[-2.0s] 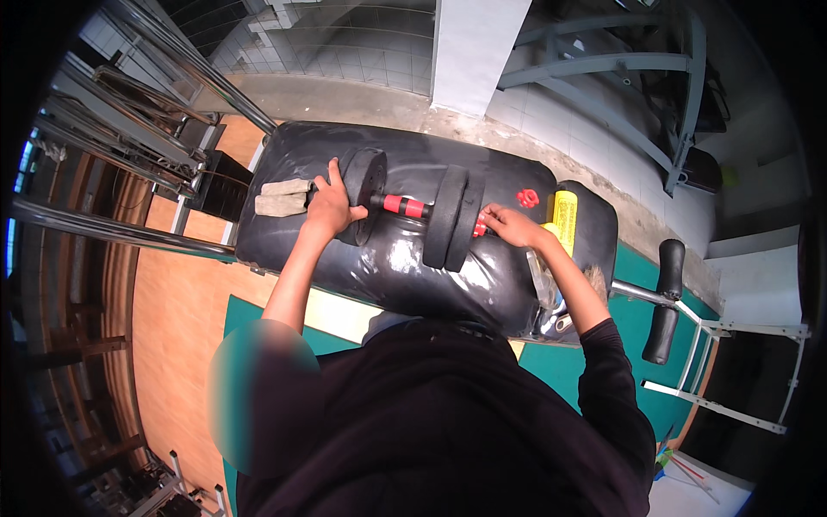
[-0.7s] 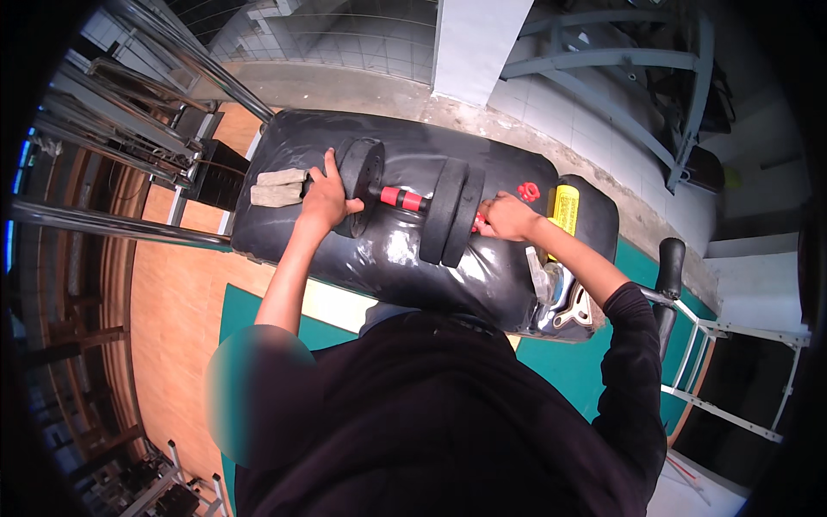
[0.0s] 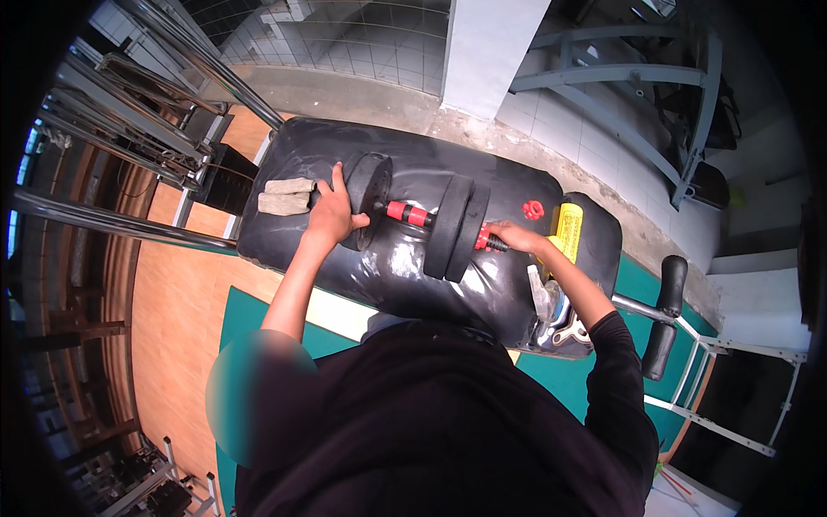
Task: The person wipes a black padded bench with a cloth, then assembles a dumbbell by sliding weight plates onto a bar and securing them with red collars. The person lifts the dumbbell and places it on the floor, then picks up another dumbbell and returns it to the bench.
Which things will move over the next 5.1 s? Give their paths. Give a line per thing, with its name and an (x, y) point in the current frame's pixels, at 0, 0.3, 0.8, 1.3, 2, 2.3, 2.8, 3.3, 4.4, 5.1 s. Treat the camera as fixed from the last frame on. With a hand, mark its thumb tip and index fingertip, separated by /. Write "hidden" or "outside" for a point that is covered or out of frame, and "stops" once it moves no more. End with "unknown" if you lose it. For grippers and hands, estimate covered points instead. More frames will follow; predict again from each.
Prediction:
black dumbbell with red handle: (410, 215) (408, 213) (409, 214) (408, 214) (406, 215) (409, 214) (412, 214) (413, 211) (385, 205) (384, 205)
red screw collar: (532, 209) (532, 209) (532, 209) (532, 209) (532, 209) (523, 186) (504, 143) (316, 164) (322, 187) (332, 194)
left hand: (363, 223)/(332, 162) (362, 222)/(332, 163) (363, 222)/(334, 162) (365, 223)/(333, 163) (359, 224)/(330, 165) (361, 223)/(330, 165) (377, 219)/(340, 164) (352, 206)/(350, 180) (342, 203)/(335, 197) (341, 203)/(347, 189)
right hand: (481, 224)/(480, 243) (476, 250)/(487, 230) (481, 248)/(492, 228) (480, 234)/(485, 237) (474, 223)/(478, 249) (510, 200)/(523, 182) (497, 146)/(505, 135) (335, 155)/(332, 156) (343, 177)/(346, 181) (341, 179)/(345, 183)

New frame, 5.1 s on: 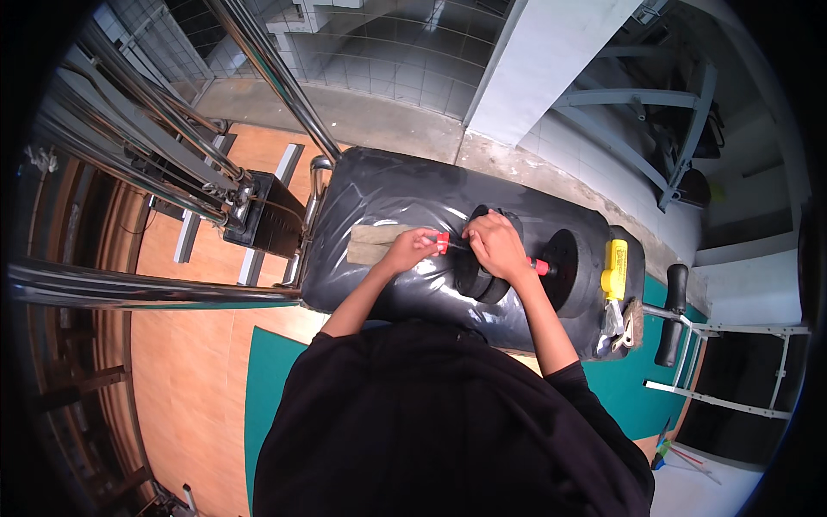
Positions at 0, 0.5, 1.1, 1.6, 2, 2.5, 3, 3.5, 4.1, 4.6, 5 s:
red screw collar: (441, 243) (441, 244) (448, 245) (450, 247) (454, 246) (459, 248) (465, 247) (466, 250) stops
left hand: (437, 249)/(436, 232) (434, 268)/(440, 241) (433, 296)/(445, 267) (427, 290)/(451, 245) (421, 297)/(454, 254) (442, 271)/(456, 250) (441, 288)/(462, 255) (451, 273)/(466, 232) (462, 254)/(460, 235) (463, 263)/(465, 245) (460, 259)/(467, 249)
right hand: (473, 233)/(472, 236) (486, 232)/(491, 212) (486, 232)/(490, 212) (484, 231)/(489, 213) (483, 231)/(487, 212) (484, 230)/(489, 212) (483, 231)/(488, 212) (485, 231)/(489, 212) (484, 232)/(490, 214) (507, 224)/(512, 215) (503, 226)/(511, 216)

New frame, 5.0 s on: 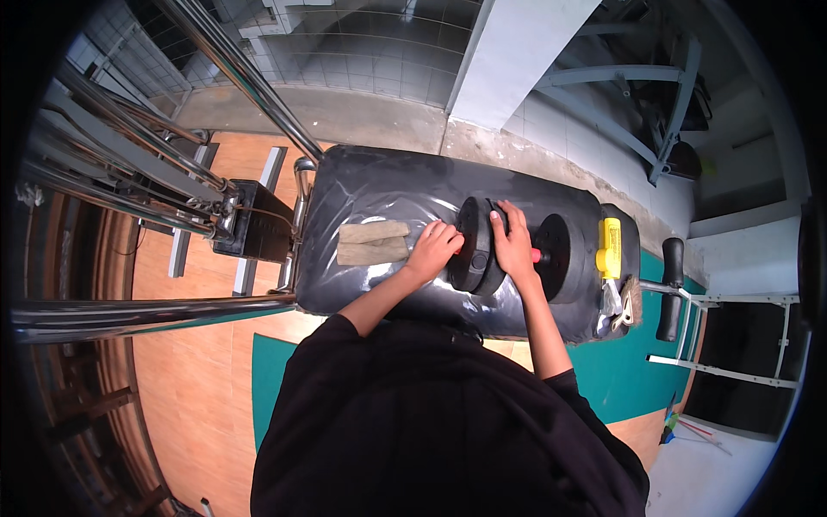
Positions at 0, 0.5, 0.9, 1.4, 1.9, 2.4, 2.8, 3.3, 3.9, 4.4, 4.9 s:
left hand: (452, 250)/(458, 240) (466, 233)/(446, 246) (461, 244)/(454, 244) (455, 260)/(455, 236) (457, 240)/(449, 230) (455, 256)/(454, 235) (452, 248)/(455, 241) (459, 238)/(452, 245) (457, 258)/(455, 241) (452, 265)/(451, 241) (448, 260)/(445, 237)

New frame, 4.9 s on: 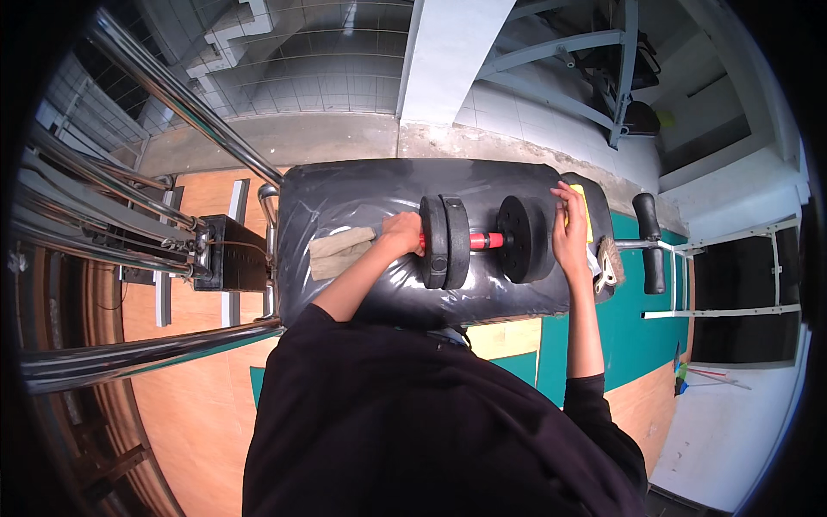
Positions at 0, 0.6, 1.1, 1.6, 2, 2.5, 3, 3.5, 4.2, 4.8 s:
beige cloth: (340, 251) (340, 251) (340, 251) (340, 251) (340, 251) (352, 247) (373, 233) (514, 226) (481, 269) (509, 280)
left hand: (420, 256)/(414, 235) (402, 243)/(401, 237) (393, 256)/(403, 243) (392, 273)/(400, 251) (408, 267)/(410, 241) (344, 264)/(337, 236) (371, 239)/(360, 233) (468, 226)/(455, 197) (463, 238)/(456, 211) (463, 241)/(455, 213)
right hand: (561, 204)/(555, 192) (541, 256)/(537, 240) (529, 255)/(530, 249) (535, 259)/(535, 253) (538, 249)/(535, 232) (569, 259)/(586, 248) (414, 294)/(434, 250) (502, 263)/(510, 225) (481, 263)/(474, 254) (511, 279)/(500, 266)

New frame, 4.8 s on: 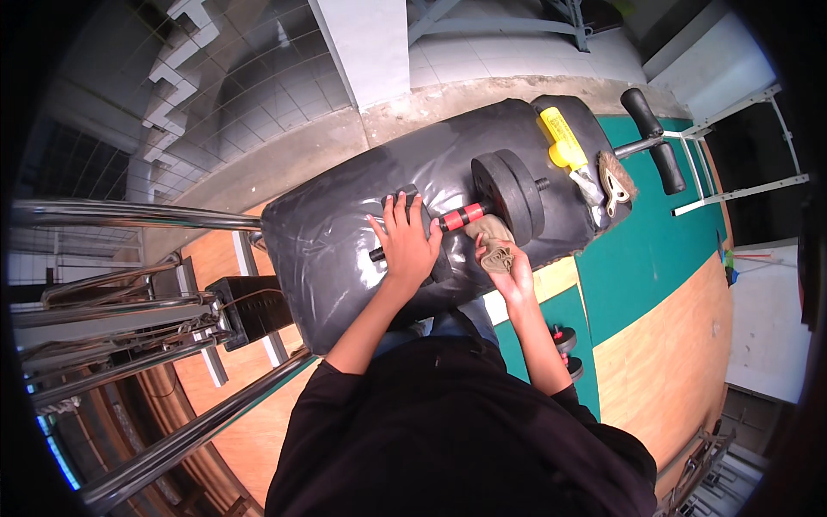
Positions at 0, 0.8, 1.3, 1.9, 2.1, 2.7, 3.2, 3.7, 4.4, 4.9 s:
beige cloth: (494, 246) (486, 225) (462, 190) (463, 239) (467, 260) (464, 236) (399, 222) (379, 179) (463, 292) (506, 183)
left hand: (434, 222)/(415, 197) (438, 225)/(417, 200) (384, 243)/(370, 221) (386, 260)/(379, 249) (387, 257)/(378, 247) (388, 255)/(380, 245) (389, 253)/(381, 245) (390, 251)/(382, 241) (387, 252)/(379, 242) (381, 249)/(374, 242)
right hand: (500, 240)/(486, 228) (491, 261)/(489, 228) (476, 230)/(459, 199) (478, 277)/(456, 257) (477, 287)/(465, 260) (477, 241)/(460, 212) (424, 256)/(403, 247) (422, 208)/(395, 184) (490, 304)/(467, 296) (520, 221)/(498, 195)

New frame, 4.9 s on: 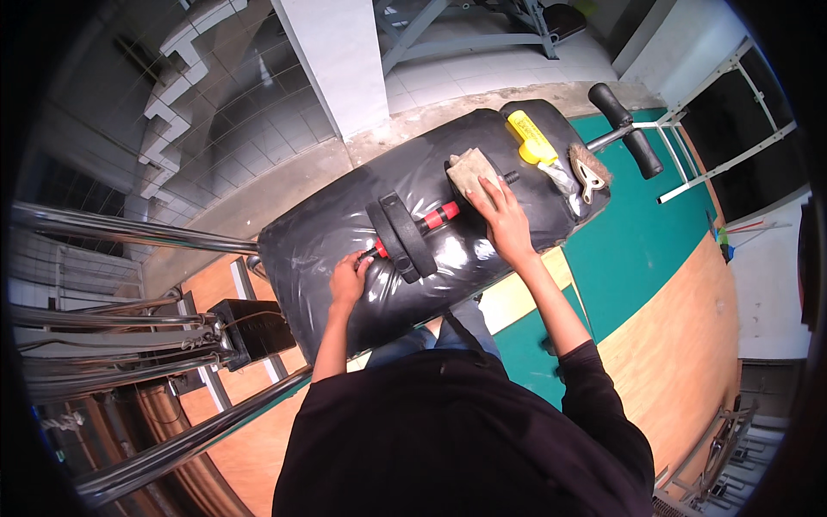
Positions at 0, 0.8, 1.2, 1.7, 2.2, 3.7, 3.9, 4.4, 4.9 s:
black dumbbell with red handle: (438, 217) (439, 219) (441, 217) (441, 217) (441, 217) (627, 343) (637, 335) (660, 356) (686, 351)
red screw collar: hidden hidden hidden hidden hidden (576, 364) (594, 362) (625, 358) (650, 354)
beige cloth: (473, 177) (463, 241) (306, 246) (327, 272) (324, 277) hidden hidden hidden hidden
left hand: (370, 259)/(363, 253) (370, 261)/(359, 253) (305, 250)/(313, 237) (349, 282)/(312, 261) (377, 262)/(367, 240) (629, 291)/(628, 292) (634, 272)/(633, 270) (662, 322)/(661, 321) (681, 324)/(680, 323)
right hand: (495, 214)/(469, 191) (480, 266)/(470, 239) (345, 290)/(317, 267) (464, 231)/(459, 217) (507, 187)/(499, 179) (574, 364)/(570, 366) (591, 365)/(587, 366) (612, 362)/(605, 367) (650, 354)/(646, 356)

